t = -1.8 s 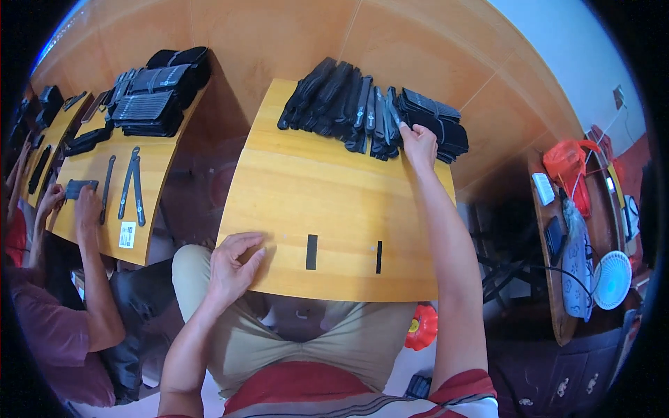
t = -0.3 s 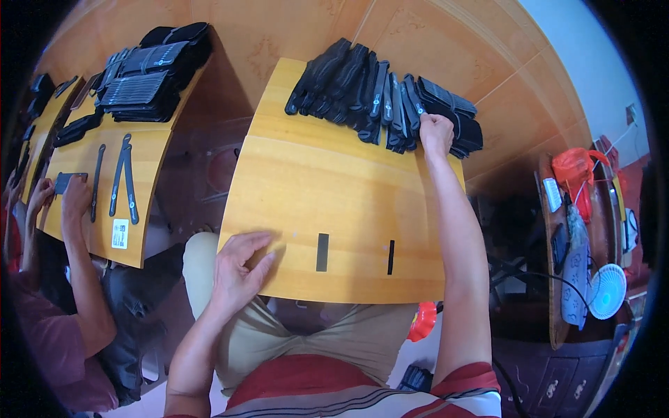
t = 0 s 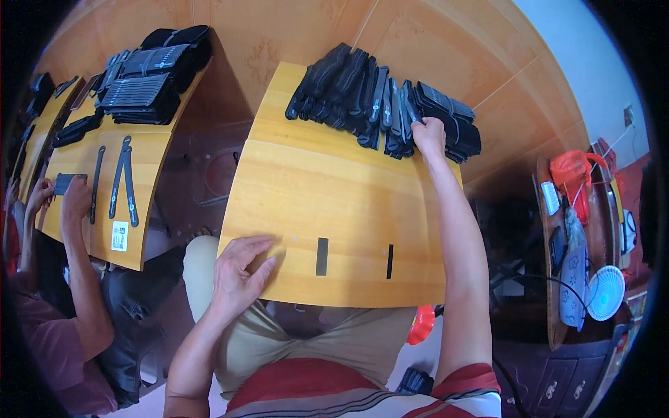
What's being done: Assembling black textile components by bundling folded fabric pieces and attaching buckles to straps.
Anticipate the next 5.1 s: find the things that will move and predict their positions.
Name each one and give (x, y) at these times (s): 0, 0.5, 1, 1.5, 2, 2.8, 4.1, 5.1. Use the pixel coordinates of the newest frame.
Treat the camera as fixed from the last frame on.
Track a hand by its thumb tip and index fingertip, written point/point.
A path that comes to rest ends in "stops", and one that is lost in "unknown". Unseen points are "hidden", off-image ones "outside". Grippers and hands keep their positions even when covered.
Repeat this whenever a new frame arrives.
thick black and grey strap bundle: hidden hidden hidden hidden hidden hidden (258, 96) (231, 120)
thin black strap bundle: hidden hidden hidden hidden hidden hidden (290, 87) (272, 91)
left hand: (271, 261)/(268, 244) (271, 261)/(268, 243) (276, 262)/(272, 243) (277, 265)/(271, 247) (277, 265)/(273, 247) (271, 249)/(266, 229) (245, 117)/(243, 111) (220, 149)/(218, 143)
right hand: (414, 123)/(420, 124) (406, 121)/(407, 127) (414, 124)/(421, 127) (318, 93)/(325, 71) (322, 90)/(322, 73) (329, 90)/(334, 85) (314, 119)/(311, 107) (290, 110)/(299, 99)

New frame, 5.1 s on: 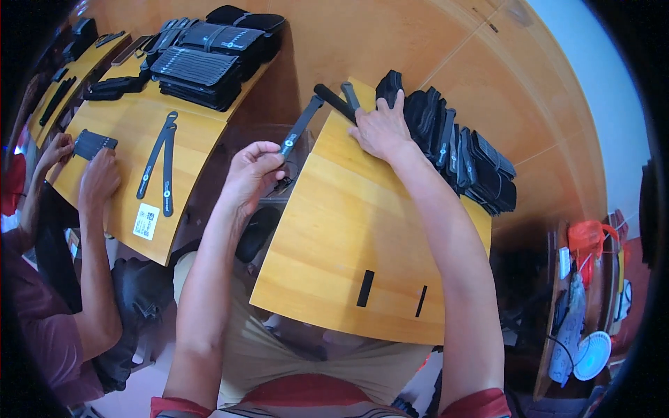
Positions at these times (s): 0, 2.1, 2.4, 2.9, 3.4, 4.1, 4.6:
thick black and grey strap bundle: (299, 127) (318, 116) (314, 113) (315, 116) (315, 117) (304, 113) (318, 140)
thin black strap bundle: (341, 107) (363, 113) (362, 111) (358, 117) (360, 98) (351, 128) (384, 189)
left hand: (280, 155)/(279, 148) (307, 165)/(317, 147) (306, 162)/(314, 146) (311, 159)/(316, 145) (310, 162)/(316, 145) (302, 159)/(309, 144) (302, 160)/(311, 170)
right hand: (355, 132)/(365, 122) (372, 116)/(373, 105) (368, 113)/(373, 110) (363, 124)/(368, 121) (349, 99)/(354, 104) (349, 145)/(360, 136) (398, 212)/(405, 195)

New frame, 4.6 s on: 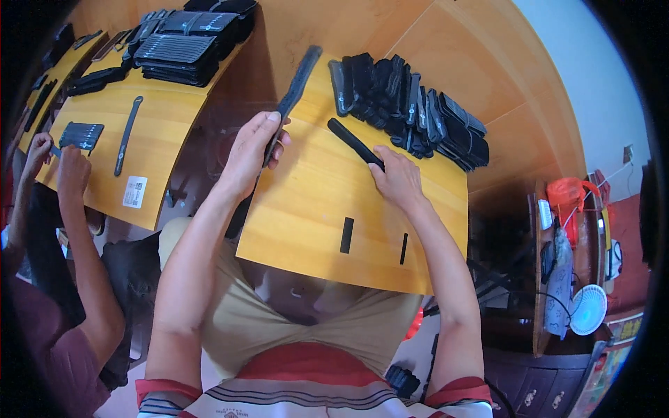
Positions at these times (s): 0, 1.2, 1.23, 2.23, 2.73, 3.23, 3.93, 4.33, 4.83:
thick black and grey strap bundle: (292, 97) (316, 154) (316, 154) (375, 199) (382, 265) (349, 301) (341, 276) (320, 261) (316, 258)
thin black strap bundle: (358, 145) (439, 143) (439, 142) (439, 122) (439, 122) (439, 122) (439, 122) (439, 122) hidden
left hand: (279, 114)/(287, 125) (304, 166)/(307, 172) (305, 167)/(308, 172) (357, 224)/(359, 213) (349, 285)/(352, 275) (351, 344)/(356, 324) (364, 323)/(366, 305) (352, 312)/(350, 284) (344, 308)/(342, 274)
right hand: (372, 166)/(378, 150) (436, 174)/(443, 164) (437, 170)/(444, 161) (372, 210)/(373, 188) (397, 264)/(397, 237) (359, 320)/(358, 291) (363, 327)/(367, 317) (351, 319)/(355, 302) (346, 313)/(346, 295)

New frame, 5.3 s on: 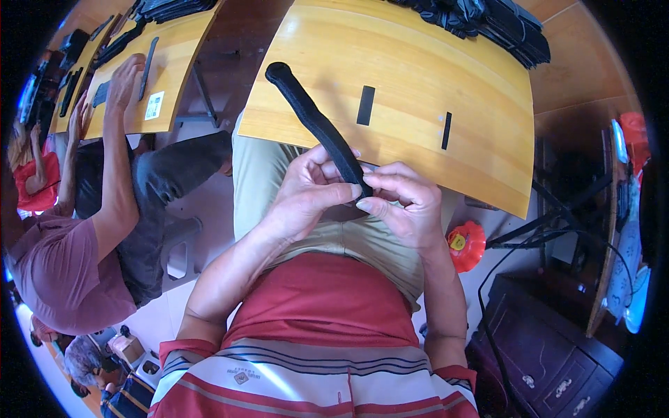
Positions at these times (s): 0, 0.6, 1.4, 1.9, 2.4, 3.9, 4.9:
thick black and grey strap bundle: (321, 126) (318, 128) (327, 142) (330, 141) (308, 143) (317, 158) (331, 158)
left hand: (356, 190)/(358, 156) (363, 203)/(361, 170) (365, 211)/(362, 189) (361, 215)/(363, 187) (354, 206)/(350, 181) (352, 221)/(351, 192) (363, 232)/(363, 205)
right hand: (362, 203)/(365, 179) (375, 201)/(371, 192) (371, 215)/(371, 208) (366, 218)/(376, 217) (365, 216)/(366, 205) (356, 232)/(361, 215) (367, 233)/(370, 227)

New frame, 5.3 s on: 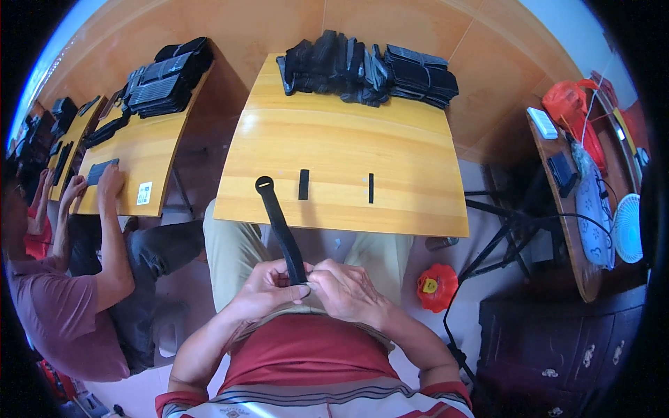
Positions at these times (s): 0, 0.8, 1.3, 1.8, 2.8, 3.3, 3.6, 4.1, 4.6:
thick black and grey strap bundle: (282, 231) (280, 245) (293, 265) (295, 272) (253, 261) (258, 263) (259, 263) (257, 261) (249, 254)
single grey strap with logo: hidden hidden (319, 273) (364, 186) (445, 160) (432, 149) (368, 145) (284, 119) (276, 118)
left hand: (310, 290)/(315, 271) (300, 290)/(306, 271) (283, 330)/(288, 320) (270, 334)/(275, 322) (260, 315)/(263, 299) (268, 319)/(267, 304) (271, 318)/(270, 304) (271, 315)/(271, 301) (267, 306)/(265, 293)
right hand: (317, 283)/(316, 277) (304, 292)/(308, 286) (341, 251)/(347, 250) (396, 147)/(396, 153) (460, 182)/(463, 181) (433, 148)/(441, 152) (362, 140)/(362, 139) (282, 120)/(288, 119) (271, 108)/(278, 108)

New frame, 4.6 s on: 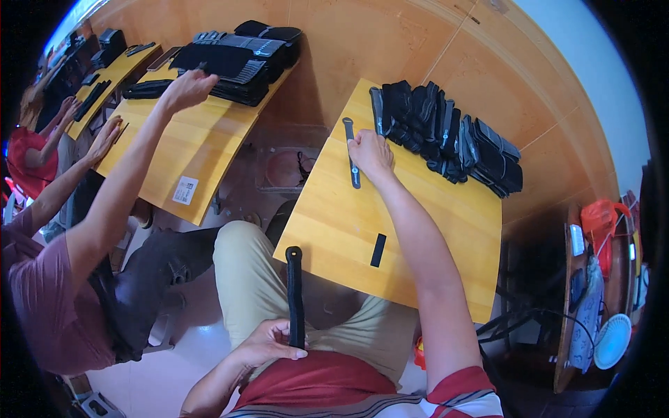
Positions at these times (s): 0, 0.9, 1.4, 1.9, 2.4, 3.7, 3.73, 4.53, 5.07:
thick black and grey strap bundle: (296, 298) (284, 271) (302, 276) (320, 278) (329, 290) (321, 285) (321, 285) (307, 286) (304, 291)
left hand: (305, 354)/(305, 341) (309, 335)/(304, 321) (332, 329)/(332, 308) (340, 331)/(347, 314) (346, 341)/(353, 321) (349, 340)/(342, 329) (349, 340)/(342, 329) (342, 334)/(336, 327) (341, 340)/(336, 331)
right hand: (351, 143)/(357, 145) (334, 164)/(337, 167) (326, 344)/(325, 309) (340, 345)/(344, 308) (347, 349)/(349, 314) (359, 341)/(358, 332) (359, 341)/(358, 333) (350, 339)/(351, 332) (350, 338)/(354, 338)

